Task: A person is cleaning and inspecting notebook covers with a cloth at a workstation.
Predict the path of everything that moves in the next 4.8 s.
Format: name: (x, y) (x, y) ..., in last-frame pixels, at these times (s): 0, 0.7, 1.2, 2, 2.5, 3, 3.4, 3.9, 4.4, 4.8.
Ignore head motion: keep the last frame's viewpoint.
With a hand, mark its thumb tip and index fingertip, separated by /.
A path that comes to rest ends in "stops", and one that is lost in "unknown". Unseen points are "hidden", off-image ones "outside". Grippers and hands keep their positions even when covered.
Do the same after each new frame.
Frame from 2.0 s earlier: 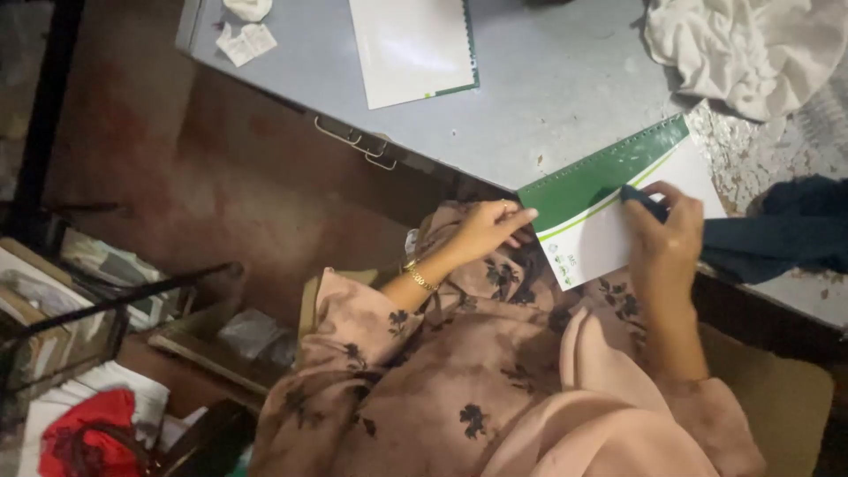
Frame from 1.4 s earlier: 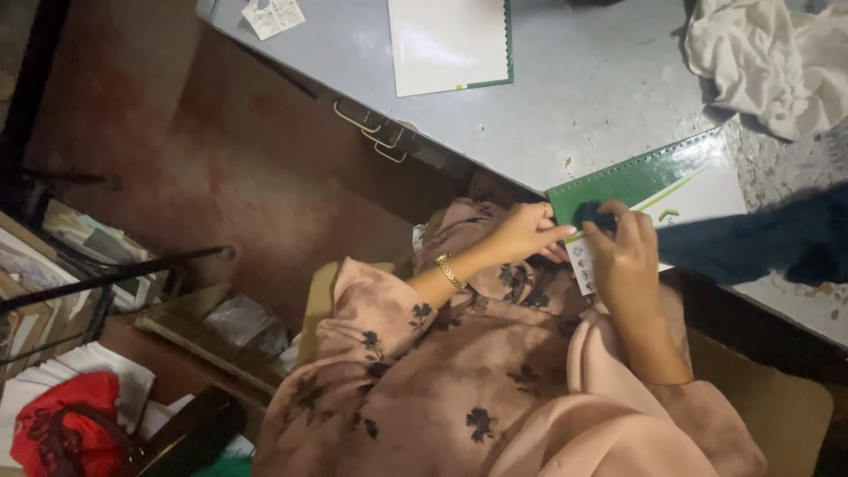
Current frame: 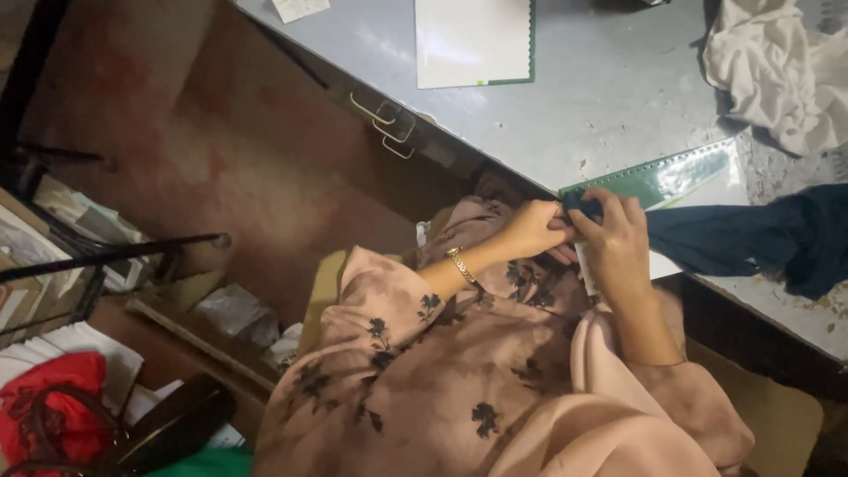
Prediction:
green and white notebook cover: (656, 201) (656, 214) (653, 215) (653, 220) (657, 225) (655, 216) (651, 221) (649, 219) (653, 220) (658, 223)
dark blue cloth: (762, 238) (781, 241) (798, 242) (817, 240) (843, 253) outside outside outside outside outside
left hand: (588, 239)/(574, 237) (579, 218)/(576, 225) (575, 226)/(575, 223) (576, 215)/(570, 233) (578, 205)/(574, 225) (583, 199)/(560, 215) (575, 200)/(534, 212) (575, 202)/(537, 217) (575, 207)/(539, 222) (581, 212)/(541, 223)
right hand: (584, 217)/(570, 215) (591, 250)/(582, 252) (621, 235)/(615, 239) (669, 221)/(672, 218) outside outside (821, 249)/(815, 238) (834, 251)/(819, 242) (799, 238)/(805, 237) (800, 242)/(808, 242)

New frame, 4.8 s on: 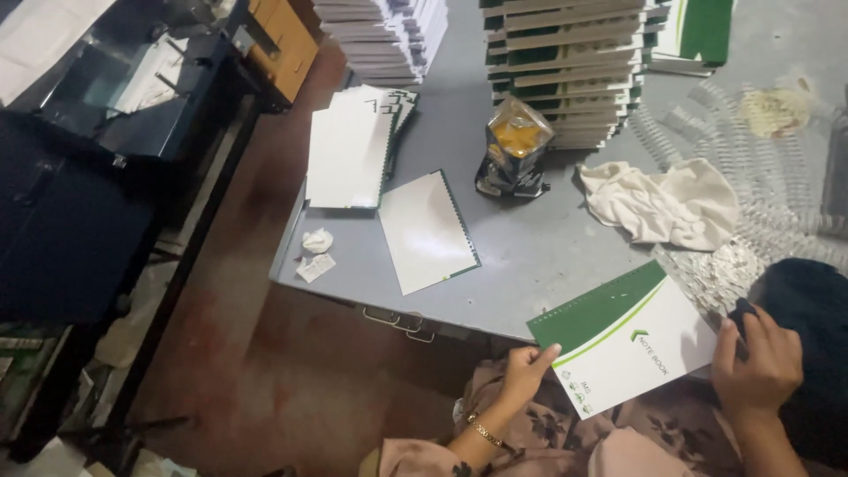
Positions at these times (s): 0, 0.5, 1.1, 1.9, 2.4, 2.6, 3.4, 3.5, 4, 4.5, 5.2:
dark blue cloth: (811, 318) (802, 314) (809, 313) (815, 325) (820, 332) (798, 334) (784, 333) (785, 333) (781, 333) (774, 333) (780, 331)
left hand: (557, 348)/(529, 369) (558, 350)/(532, 372) (557, 346)/(529, 368) (549, 343)/(538, 367) (567, 353)/(538, 371) (567, 355)/(537, 372) (567, 354)/(545, 373) (566, 353)/(542, 371) (566, 356)/(539, 372) (563, 356)/(541, 373) (577, 370)/(573, 364)
right hand: (733, 320)/(742, 318) (744, 321)/(745, 316) (742, 319)/(743, 314) (731, 315)/(739, 313) (732, 334)/(705, 313) (626, 345)/(630, 319) (634, 347)/(617, 322) (648, 331)/(636, 308) (630, 317)/(640, 305) (639, 313)/(646, 298) (638, 328)/(622, 318)

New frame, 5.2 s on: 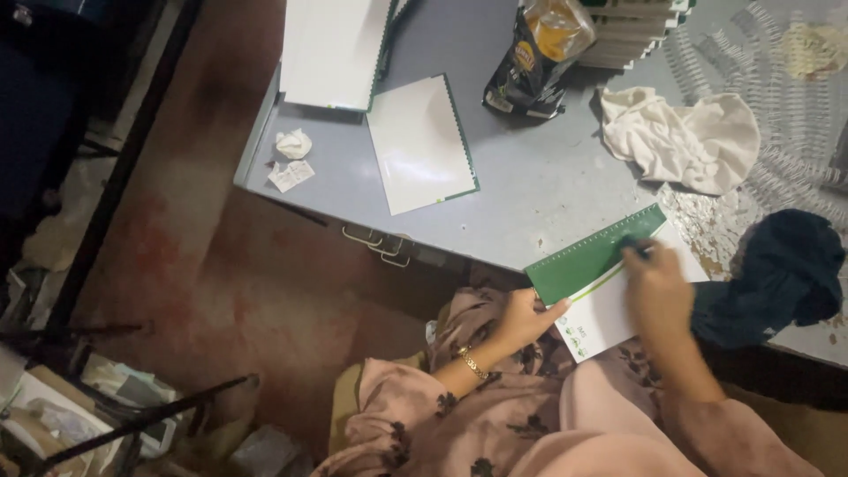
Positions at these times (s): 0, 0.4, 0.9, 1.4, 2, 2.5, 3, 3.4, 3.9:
green and white notebook cover: (613, 280) (609, 282) (619, 261) (610, 281) (590, 285) (595, 283) (605, 281) stops
dark blue cloth: (778, 281) (773, 279) (760, 279) (771, 276) (755, 279) (759, 278) (770, 269) (760, 270) (758, 267)
right hand: (634, 268)/(619, 257) (626, 272)/(610, 264) (593, 289)/(580, 283) (630, 268)/(627, 249) (597, 273)/(582, 268) (609, 273)/(596, 263) (648, 242)/(655, 235) (628, 252)/(627, 246) (628, 249)/(628, 240)

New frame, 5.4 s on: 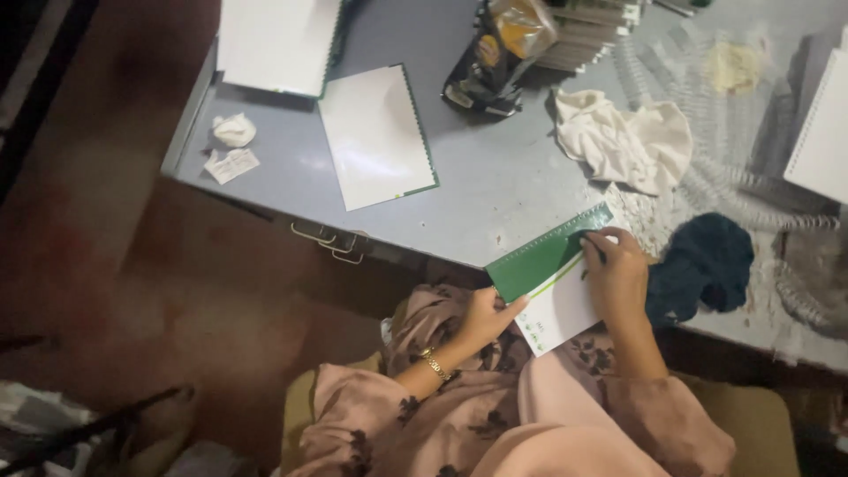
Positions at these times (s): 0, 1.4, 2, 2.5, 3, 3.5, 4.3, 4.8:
dark blue cloth: (702, 268) (742, 275) (716, 277) (711, 275) (700, 276) stops
left hand: (521, 301)/(515, 301) (522, 289)/(503, 311) (526, 295)/(501, 320) (525, 295)/(495, 314) (524, 296)/(498, 322) (523, 295)/(498, 322) (526, 294)/(492, 313) (525, 294)/(490, 311)
right hand: (585, 243)/(588, 235) (712, 337)/(726, 319) (596, 248)/(597, 228) (604, 241)/(613, 234) (585, 244)/(583, 238) (582, 241)/(582, 236) stops

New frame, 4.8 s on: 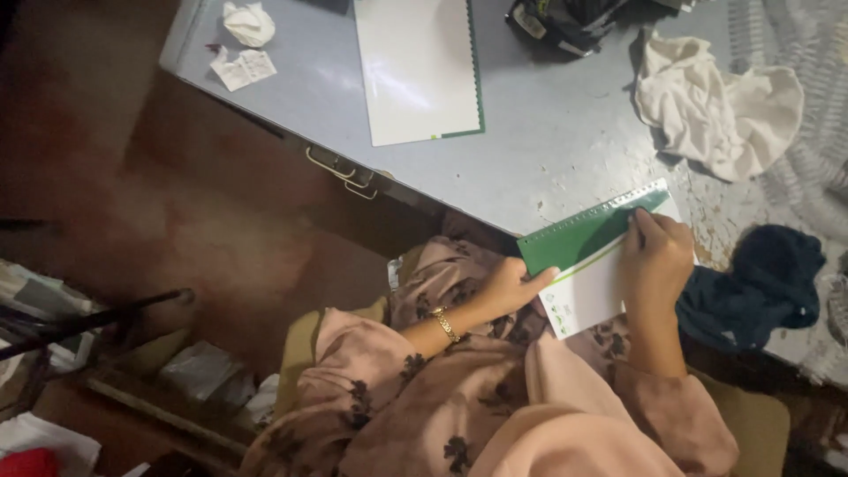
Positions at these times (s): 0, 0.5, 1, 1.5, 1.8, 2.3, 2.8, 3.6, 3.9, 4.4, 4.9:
right hand: (639, 220)/(639, 212) (638, 225)/(643, 216) (622, 229)/(628, 222) (622, 226)/(625, 218) (617, 226)/(623, 219) (617, 226)/(621, 220) (618, 227)/(625, 217) (624, 223)/(629, 215) (621, 222)/(623, 213) (620, 226)/(622, 216) (626, 220)/(633, 212)

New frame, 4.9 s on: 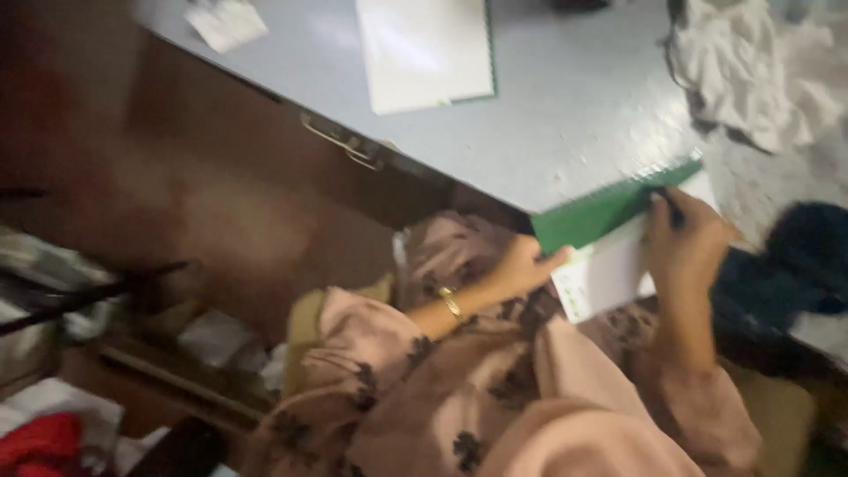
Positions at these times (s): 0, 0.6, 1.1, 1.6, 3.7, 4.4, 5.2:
dark blue cloth: (788, 272) (746, 292) (764, 282) (779, 275) (815, 282) (809, 298) (796, 291)
right hand: (659, 199)/(667, 191) (658, 208)/(663, 197) (663, 197)/(670, 191) (658, 192)/(666, 183) outside (626, 241)/(611, 226) (645, 231)/(628, 199)

